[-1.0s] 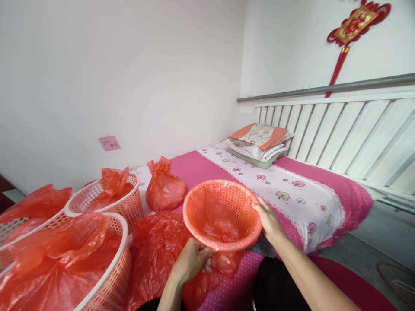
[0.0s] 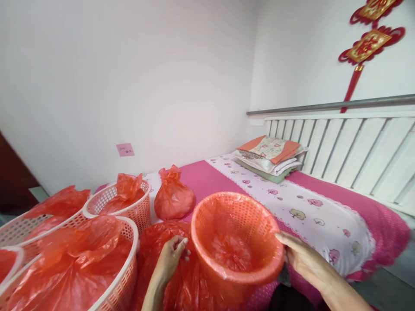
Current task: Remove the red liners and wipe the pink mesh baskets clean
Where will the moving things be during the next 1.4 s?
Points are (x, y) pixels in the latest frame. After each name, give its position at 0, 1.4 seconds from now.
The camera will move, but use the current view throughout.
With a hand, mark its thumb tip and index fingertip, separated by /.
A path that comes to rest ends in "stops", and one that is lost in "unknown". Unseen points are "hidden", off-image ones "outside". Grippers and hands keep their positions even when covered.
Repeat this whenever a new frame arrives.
small pink mesh basket: (237, 246) (206, 181)
red plastic bin liner: (233, 247) (205, 174)
left hand: (189, 237)/(186, 247) (198, 252)/(197, 249)
right hand: (274, 234)/(270, 235) (210, 176)/(210, 177)

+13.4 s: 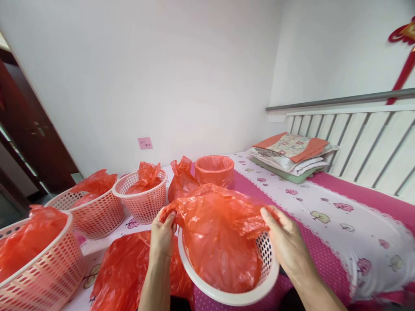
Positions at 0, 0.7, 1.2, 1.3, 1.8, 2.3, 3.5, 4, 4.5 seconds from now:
pale pink mesh basket: (228, 255) (228, 255) (228, 255) (228, 255) (228, 255) (228, 255) (237, 259) (237, 259) (192, 221)
filled red plastic bag: (220, 236) (223, 244) (226, 249) (226, 248) (228, 250) (226, 251) (229, 262) (258, 227) (288, 192)
left hand: (179, 210)/(176, 208) (191, 218)/(186, 214) (187, 226)/(187, 211) (191, 230)/(193, 211) (209, 238)/(207, 225) (195, 212)/(193, 217) (199, 217)/(198, 205) (195, 219)/(196, 205) (161, 221)/(160, 207)
right hand: (261, 208)/(256, 204) (245, 217)/(246, 211) (254, 208)/(247, 203) (248, 214)/(243, 202) (244, 215)/(242, 217) (233, 225)/(230, 210) (207, 256)/(209, 250) unknown

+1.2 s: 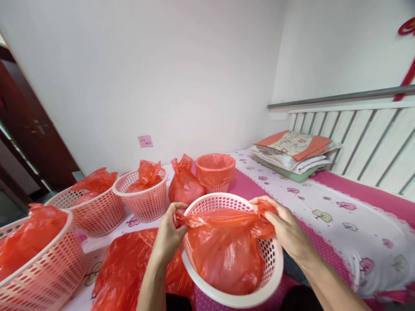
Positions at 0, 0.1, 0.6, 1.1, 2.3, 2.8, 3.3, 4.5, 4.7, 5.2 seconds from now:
pale pink mesh basket: (232, 251) (232, 251) (232, 251) (232, 251) (239, 259) (238, 259) (192, 220) (188, 219) stops
filled red plastic bag: (227, 249) (227, 248) (229, 250) (227, 251) (230, 262) (261, 227) (292, 191) (276, 255) (279, 269) (257, 271)
left hand: (187, 226)/(187, 210) (191, 230)/(194, 210) (210, 237)/(208, 225) (196, 211)/(193, 216) (200, 216)/(199, 204) (196, 219)/(196, 204) (161, 220)/(160, 205) (235, 241)/(232, 216) (286, 288)/(250, 218) (241, 253)/(248, 226)
right hand: (256, 208)/(249, 202) (250, 214)/(244, 202) (246, 214)/(244, 216) (235, 225)/(231, 210) (208, 256)/(210, 250) unknown

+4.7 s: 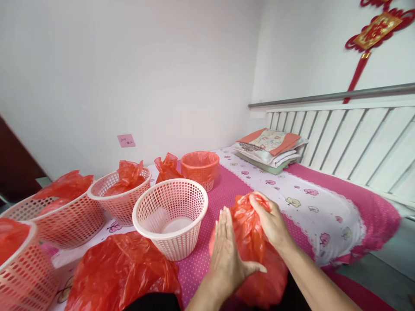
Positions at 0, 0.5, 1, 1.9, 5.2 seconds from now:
filled red plastic bag: (253, 252) (237, 258) (232, 258) (231, 260) (226, 175)
left hand: (261, 268)/(230, 211) (224, 244)/(230, 218) (223, 251)/(232, 239) (140, 205)/(143, 203) (148, 217)/(138, 207)
right hand: (246, 197)/(246, 203) (237, 218)/(232, 212) (239, 247)/(226, 232) (229, 265)/(219, 241) (252, 216)/(255, 211)

